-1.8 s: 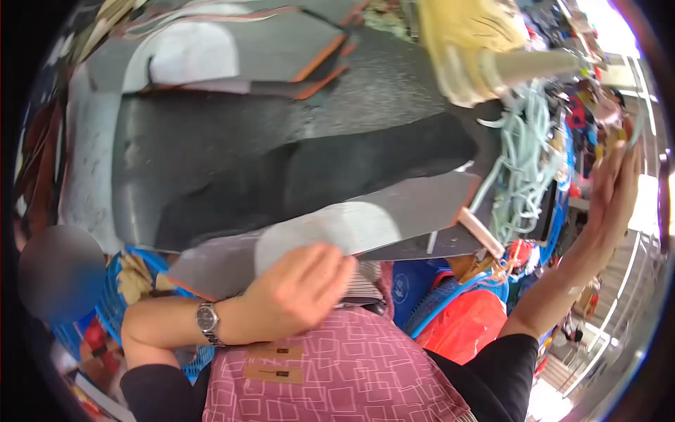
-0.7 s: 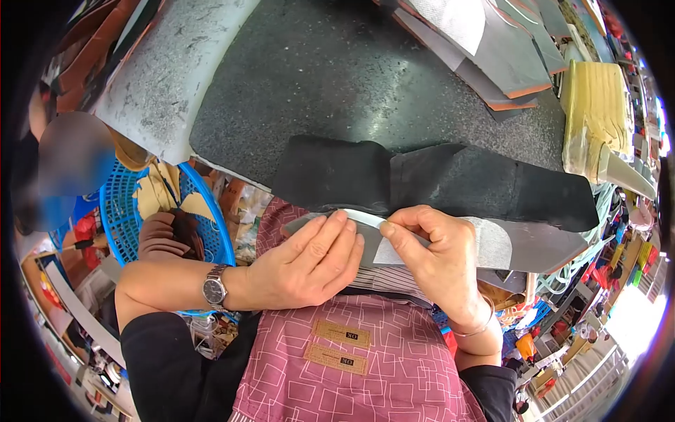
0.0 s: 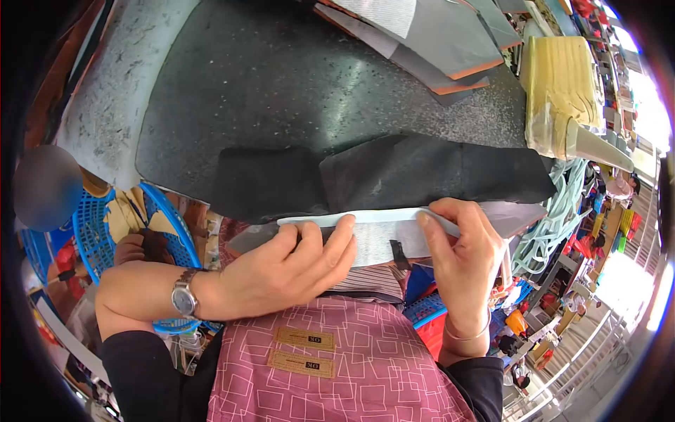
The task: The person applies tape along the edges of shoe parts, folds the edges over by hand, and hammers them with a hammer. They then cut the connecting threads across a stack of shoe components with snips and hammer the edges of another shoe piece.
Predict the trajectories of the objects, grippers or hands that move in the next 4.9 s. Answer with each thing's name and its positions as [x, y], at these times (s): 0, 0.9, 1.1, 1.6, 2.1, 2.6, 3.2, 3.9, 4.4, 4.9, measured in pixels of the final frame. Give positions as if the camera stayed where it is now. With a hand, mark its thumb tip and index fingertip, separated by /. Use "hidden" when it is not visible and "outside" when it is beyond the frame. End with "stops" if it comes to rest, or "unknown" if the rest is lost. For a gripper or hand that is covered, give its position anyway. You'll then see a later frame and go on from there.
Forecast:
grey and black leather shoe piece: [380, 203] [362, 195] [359, 198] [357, 203] [356, 204] [355, 202] [299, 138] [361, 237] [368, 234] [364, 232]
pale blue tape strip: [374, 215] [379, 208] [379, 210] [384, 211] [387, 211] [385, 211] [295, 153] hidden hidden hidden
left hand: [319, 258]/[341, 240] [366, 252]/[386, 233] [369, 249]/[389, 232] [402, 252]/[423, 230] [409, 244]/[432, 225] [417, 244]/[441, 224] [427, 217]/[427, 201] [410, 246]/[431, 221] [414, 250]/[438, 224] [435, 247]/[444, 231]
right hand: [425, 217]/[436, 211] [435, 218]/[441, 211] [440, 221]/[448, 214] [460, 215]/[468, 209] [467, 209]/[478, 203] [462, 202]/[473, 198] [426, 240]/[433, 223] [449, 244]/[454, 222] [484, 234]/[472, 221] [464, 215]/[472, 207]

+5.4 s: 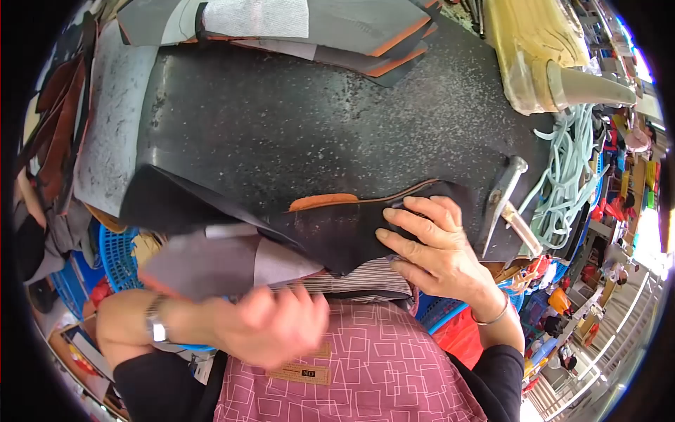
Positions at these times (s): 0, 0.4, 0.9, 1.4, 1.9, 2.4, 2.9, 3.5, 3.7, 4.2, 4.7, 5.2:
grey and black leather shoe piece: [322, 232] [295, 220] [332, 221] [332, 222] [345, 228] [336, 228] [341, 232] [336, 228] [327, 225] [331, 234] [330, 213] [351, 218]
left hand: [298, 309]/[307, 300] [250, 265]/[269, 249] [239, 258]/[253, 245] [222, 208]/[185, 163] [215, 226]/[222, 195] [216, 239]/[206, 220] [223, 219]/[217, 189] [201, 215]/[211, 196] [190, 215]/[195, 205] [182, 255]/[196, 244] [300, 259]/[305, 217] [302, 262]/[330, 243]
right hand: [396, 267]/[384, 237] [347, 254]/[319, 226] [289, 253]/[273, 216] [288, 252]/[265, 228] [278, 250]/[255, 227] [274, 241]/[252, 214] [272, 244]/[255, 222] [268, 248]/[256, 230] [264, 246]/[251, 230] [280, 275]/[255, 258] [363, 234]/[351, 218] [371, 252]/[365, 250]

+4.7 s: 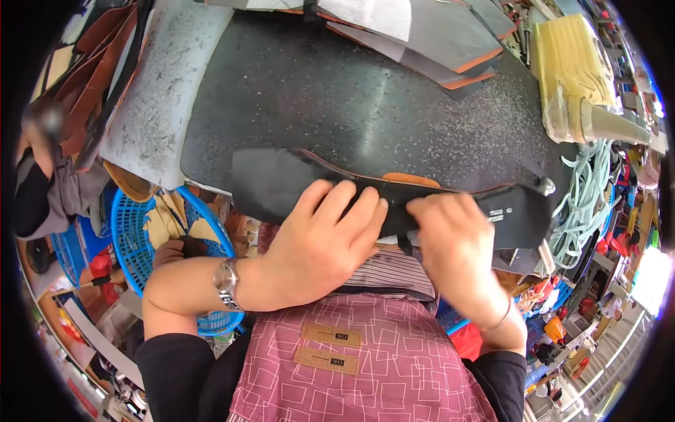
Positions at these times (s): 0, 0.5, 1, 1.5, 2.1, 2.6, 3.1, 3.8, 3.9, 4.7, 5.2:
grey and black leather shoe piece: [399, 206] [413, 213] [344, 130] outside hidden hidden hidden hidden hidden hidden hidden
grey and black leather shoe piece: [361, 14] [361, 14] [361, 14] [361, 14] outside [364, 204] [410, 253] [405, 266] [455, 248] [449, 256] [426, 266]
metal hammer with wooden handle: [544, 245] [544, 245] [544, 245] [544, 245] [544, 245] [546, 231] [557, 258] [523, 242] [522, 244] [512, 251] [495, 267]
left hand: [358, 248]/[377, 205] [361, 251]/[389, 235] [279, 189]/[301, 172] outside unknown
right hand: [425, 228]/[418, 212] [429, 246]/[424, 244] [473, 224]/[470, 196] outside outside [534, 260]/[539, 240] [528, 261]/[542, 243] [508, 247]/[526, 236] [506, 245]/[521, 235] [500, 249]/[512, 238] [488, 262]/[496, 248]

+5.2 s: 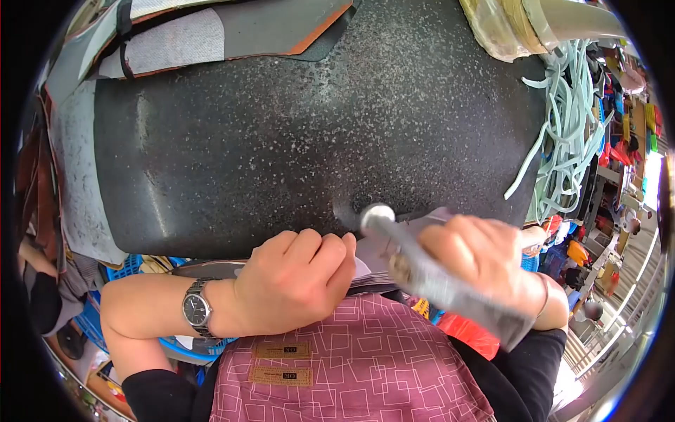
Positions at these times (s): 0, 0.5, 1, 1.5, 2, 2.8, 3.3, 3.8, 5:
grey and black leather shoe piece: [364, 266] [390, 223] [380, 235] [372, 244] [389, 229] [420, 165] [415, 171] [408, 182] [403, 188]
metal hammer with wooden handle: [427, 274] [500, 211] [458, 238] [439, 245] [389, 272] [418, 231] [381, 242] [365, 256] [326, 277]
left hand: [334, 267]/[334, 256] [403, 201]/[412, 183] [373, 223]/[388, 198] [344, 237]/[347, 219] [310, 253]/[299, 256] [308, 239]/[317, 215] [290, 242]/[294, 224] [258, 263]/[264, 239] [250, 264]/[238, 258]
right hand: [421, 264]/[425, 246] [476, 210]/[490, 198] [456, 223]/[473, 217] [425, 235]/[447, 223] [385, 259]/[399, 249] [386, 241]/[403, 224] [365, 241]/[365, 223] [348, 261]/[342, 236] [328, 278]/[308, 253]

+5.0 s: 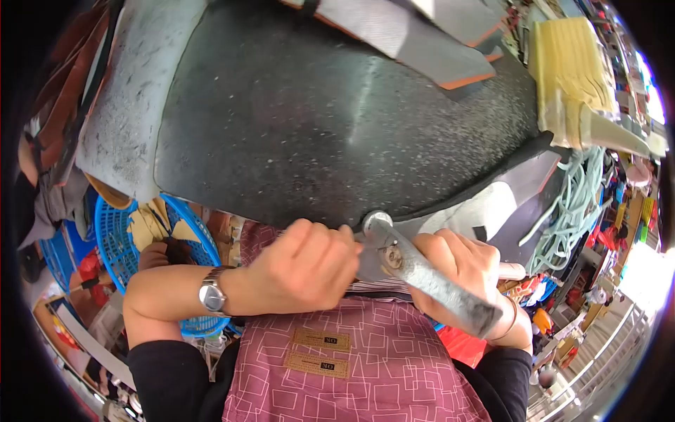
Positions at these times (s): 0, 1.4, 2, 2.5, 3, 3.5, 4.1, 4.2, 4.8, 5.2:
grey and black leather shoe piece: [469, 216] [351, 175] [375, 186] [375, 186] [375, 186] [375, 186] [375, 186] [375, 186] [416, 195] [417, 200]
pale blue tape strip: hidden [637, 201] [628, 208] [608, 213] [583, 197] [577, 223] [578, 263] [517, 258] [344, 216] [345, 213]
metal hammer with wooden handle: [417, 270] [534, 247] stops
tangled bunch of pale blue tape strips: [572, 206] [585, 209] [596, 201] [590, 213] [582, 207] [593, 211] [582, 197] stops
left hand: [341, 246]/[335, 237] [397, 265]/[430, 249] [588, 209]/[579, 204] [591, 204]/[587, 192] [576, 175]/[570, 175] [607, 176]/[601, 169] [439, 346]/[459, 341] [367, 307]/[384, 285] [303, 256]/[322, 236] [307, 252]/[322, 236]
right hand: [417, 271]/[421, 245] [627, 206]/[624, 206] [618, 211]/[614, 219] [617, 221]/[623, 223] [583, 214]/[591, 209] [578, 230]/[584, 228] [565, 265]/[551, 248] [509, 274]/[502, 260] [352, 224]/[358, 222] [351, 223]/[358, 221]

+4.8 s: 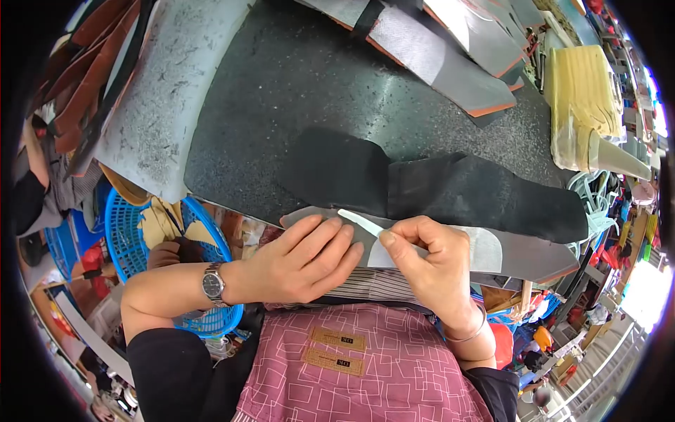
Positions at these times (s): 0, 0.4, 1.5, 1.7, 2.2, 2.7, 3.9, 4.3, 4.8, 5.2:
grey and black leather shoe piece: [432, 211] [433, 216] [417, 212] [417, 211] [370, 210] [361, 214] [326, 144] [370, 219] [366, 226] [356, 227]
pale blue tape strip: [378, 230] [378, 228] [426, 218] [423, 216] [414, 217] [411, 219] [367, 157] hidden hidden hidden
left hand: [333, 266]/[354, 247] [338, 262]/[355, 248] [386, 255]/[407, 241] [391, 253]/[416, 232] [401, 255]/[414, 236] [433, 255]/[452, 238] [475, 229]/[479, 211] [447, 257]/[455, 246] [444, 254]/[465, 234] [465, 260]/[473, 247]
right hand: [385, 237]/[390, 236] [384, 237]/[390, 236] [463, 222]/[476, 219] [454, 233]/[468, 224] [470, 228]/[479, 222] [482, 223]/[494, 214] [463, 250]/[467, 232] [472, 253]/[478, 236] [520, 234]/[507, 227] [501, 214]/[495, 220]

